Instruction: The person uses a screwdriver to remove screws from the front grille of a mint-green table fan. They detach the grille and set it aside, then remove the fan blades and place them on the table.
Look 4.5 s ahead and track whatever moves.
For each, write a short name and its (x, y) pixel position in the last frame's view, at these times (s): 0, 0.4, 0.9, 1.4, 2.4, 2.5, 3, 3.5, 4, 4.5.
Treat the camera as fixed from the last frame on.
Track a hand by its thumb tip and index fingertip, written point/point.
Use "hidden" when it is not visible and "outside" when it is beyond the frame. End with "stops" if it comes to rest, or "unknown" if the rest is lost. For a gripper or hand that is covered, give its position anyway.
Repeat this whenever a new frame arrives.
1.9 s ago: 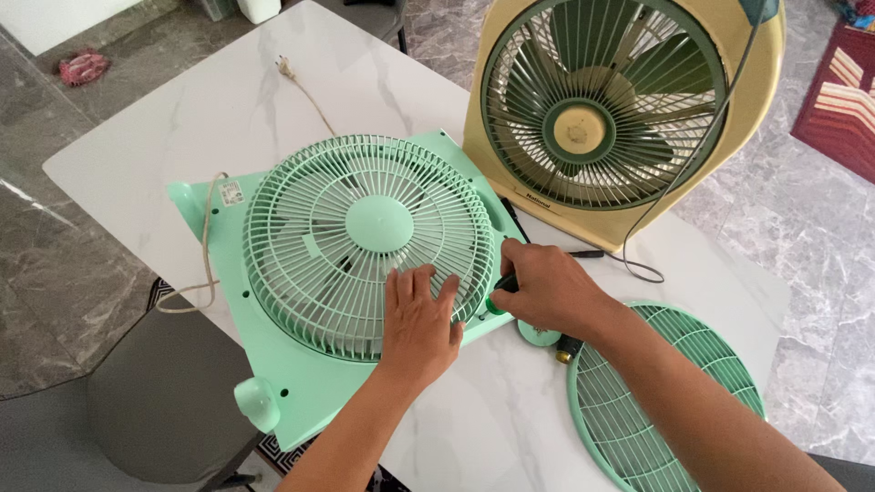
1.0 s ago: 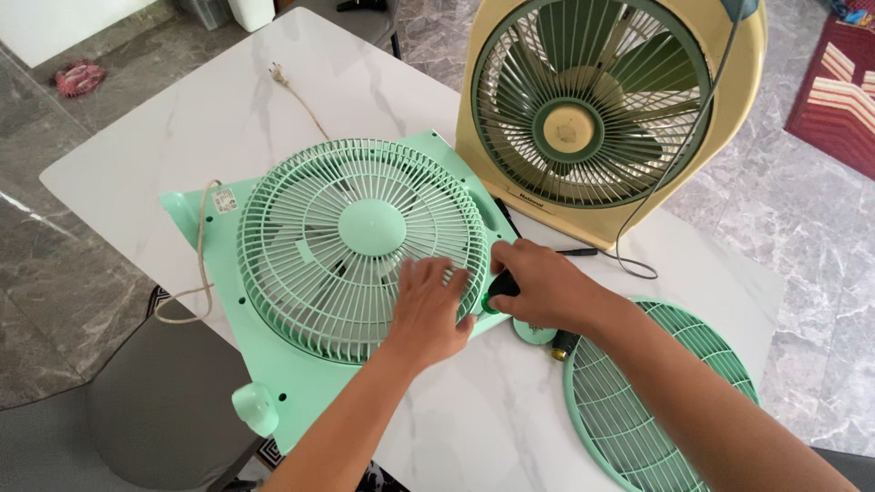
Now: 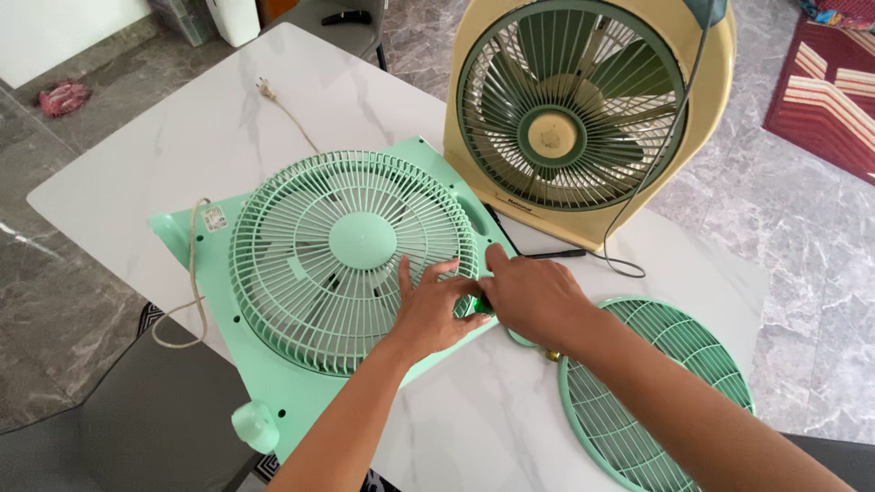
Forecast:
green and black screwdriver: (485, 295) (486, 295) (489, 295) (493, 292) (495, 290) (492, 294) (496, 291) (500, 293) (502, 280) (503, 280)
left hand: (484, 323)/(483, 303) (492, 323)/(486, 297) (494, 323)/(485, 297) (497, 323)/(484, 296) (495, 326)/(487, 303) (497, 325)/(487, 301) (496, 327)/(485, 300) (496, 330)/(486, 302) (471, 323)/(481, 288) (463, 320)/(480, 287)
right hand: (490, 287)/(506, 275) (492, 281)/(516, 284) (491, 283)/(515, 279) (490, 299)/(493, 279) (480, 293)/(501, 253) (492, 279)/(523, 276) (490, 293)/(512, 278) (494, 308)/(488, 290) (484, 286)/(504, 263) (494, 284)/(508, 265)

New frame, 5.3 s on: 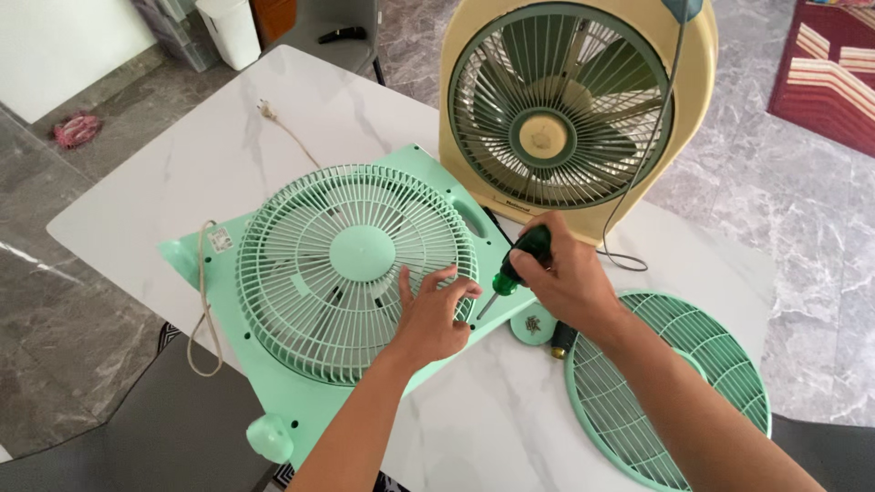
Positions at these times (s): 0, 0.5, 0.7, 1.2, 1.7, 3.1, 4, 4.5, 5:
green and black screwdriver: (518, 265) (505, 282) (499, 291) (490, 298) (492, 298) (488, 329) (491, 312) (479, 321) (482, 317)
left hand: (457, 327)/(475, 294) (458, 325)/(477, 293) (458, 325)/(476, 291) (457, 327)/(475, 293) (457, 327)/(475, 295) (472, 343)/(482, 325) (457, 332)/(479, 310) (492, 336)/(487, 309) (486, 346)/(481, 328)
right hand: (514, 253)/(526, 236) (498, 282)/(511, 261) (491, 297)/(501, 274) (483, 311)/(491, 288) (482, 309)/(487, 283) (513, 342)/(478, 332) (488, 313)/(503, 297) (471, 340)/(451, 305) (482, 324)/(503, 299)

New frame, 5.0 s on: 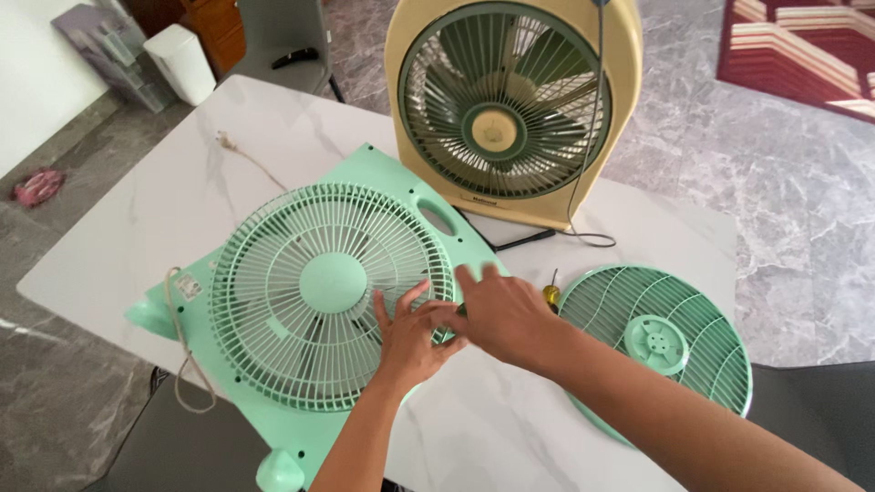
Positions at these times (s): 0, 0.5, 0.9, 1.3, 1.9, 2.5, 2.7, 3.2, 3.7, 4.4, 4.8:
green and black screwdriver: (458, 317) (453, 321) (469, 306) (470, 304) (478, 310) (494, 295) (522, 282) (597, 278) (617, 275) (653, 268) (638, 276)
small metal screw: hidden hidden hidden hidden hidden hidden (467, 321) (513, 310) (517, 303) hidden hidden
left hand: (466, 344)/(460, 327) (466, 346)/(463, 320) (471, 338)/(458, 312) (432, 335)/(448, 299) (424, 337)/(444, 303) (429, 335)/(446, 301) (435, 336)/(450, 307) (457, 331)/(459, 318) (525, 308)/(516, 295) (509, 331)/(509, 327) (505, 324)/(505, 316)
right hand: (458, 324)/(476, 296) (457, 315)/(476, 304) (452, 316)/(480, 293) (451, 310)/(460, 297) (460, 313)/(466, 306) (484, 286)/(487, 278) (520, 270)/(520, 265) (612, 256)/(609, 254) (638, 253)/(633, 252) (680, 247)/(670, 249) (658, 254)/(651, 256)

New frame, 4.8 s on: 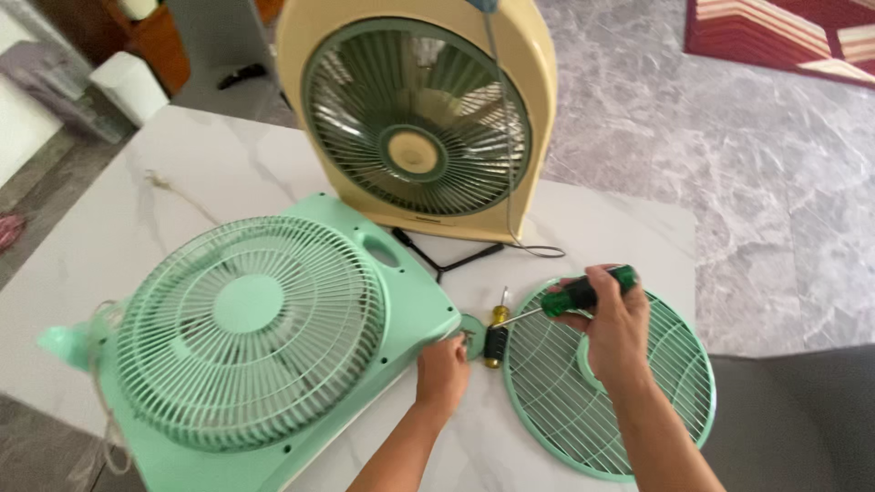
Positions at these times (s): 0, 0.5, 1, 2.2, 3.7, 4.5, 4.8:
green and black screwdriver: (577, 294) (425, 353) (281, 455) (160, 485) outside outside outside
mint-green table fan: (252, 333) (279, 336) (270, 340) (276, 321) (292, 309) stops
left hand: (460, 348)/(462, 338) (294, 423)/(267, 382) outside/(226, 404) outside/(165, 448) outside/(188, 454) stops
right hand: (594, 270)/(590, 271) (439, 326)/(435, 320) (276, 440)/(287, 426) (151, 478)/(161, 460) outside/(134, 489) outside/(136, 490) outside

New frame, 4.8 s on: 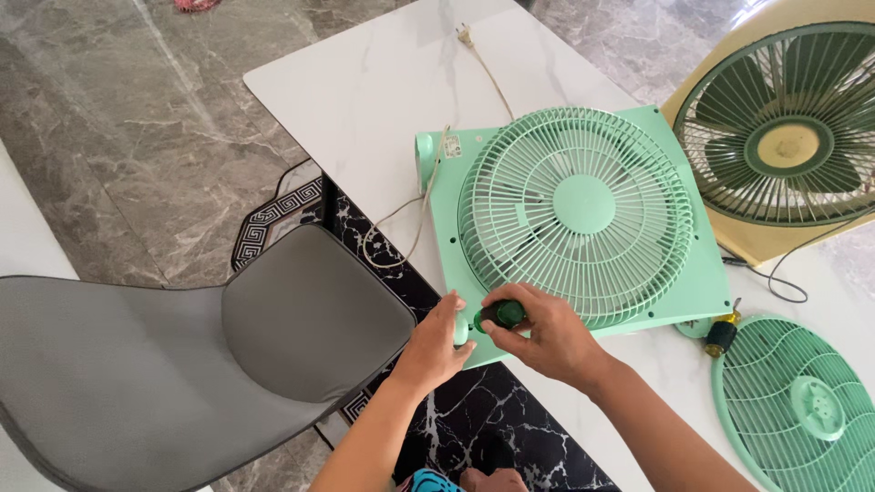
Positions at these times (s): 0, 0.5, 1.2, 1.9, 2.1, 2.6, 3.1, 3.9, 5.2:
green and black screwdriver: (500, 316) (503, 317) (507, 322) (486, 322) (485, 319) (478, 332) (495, 323) (484, 330) (477, 337)
left hand: (474, 345)/(455, 296) (474, 345)/(456, 298) (473, 344)/(454, 295) (470, 345)/(464, 303) (478, 341)/(473, 308) (473, 339)/(478, 315) (477, 347)/(474, 318) (477, 347)/(473, 315) (472, 334)/(473, 328)
right hand: (488, 331)/(487, 308) (490, 331)/(490, 308) (499, 337)/(499, 312) (474, 343)/(465, 310) (483, 340)/(478, 298) (473, 352)/(501, 316) (499, 336)/(503, 313) (493, 344)/(488, 320) (507, 355)/(472, 324)

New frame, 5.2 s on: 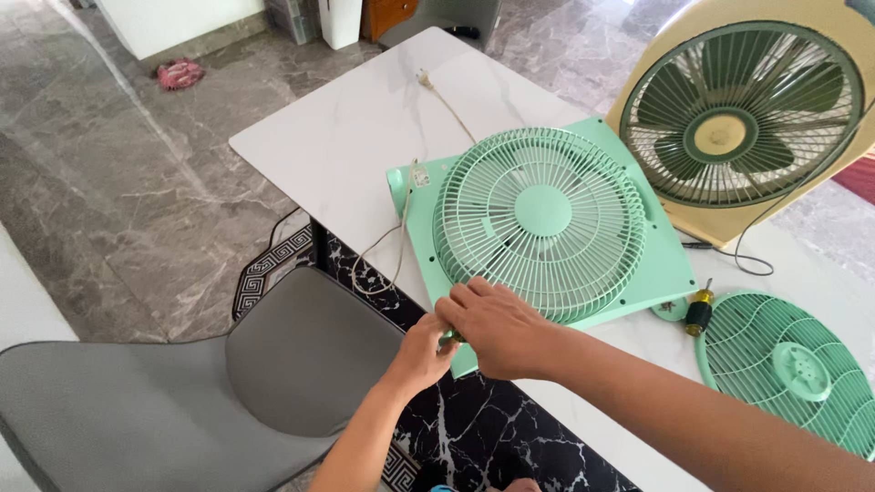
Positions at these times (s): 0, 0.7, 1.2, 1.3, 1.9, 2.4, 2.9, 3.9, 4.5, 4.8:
green and black screwdriver: (451, 333) (451, 333) (453, 328) (455, 327) (461, 324) (461, 319) (463, 321) (481, 313) (489, 308) (477, 312)
right hand: (480, 346)/(445, 322) (470, 335)/(453, 306) (484, 342)/(456, 318) (452, 350)/(439, 292) (461, 315)/(492, 313) (456, 315)/(480, 303) (464, 326)/(482, 310) (470, 322)/(483, 298) (481, 317)/(495, 294) (467, 326)/(479, 302)

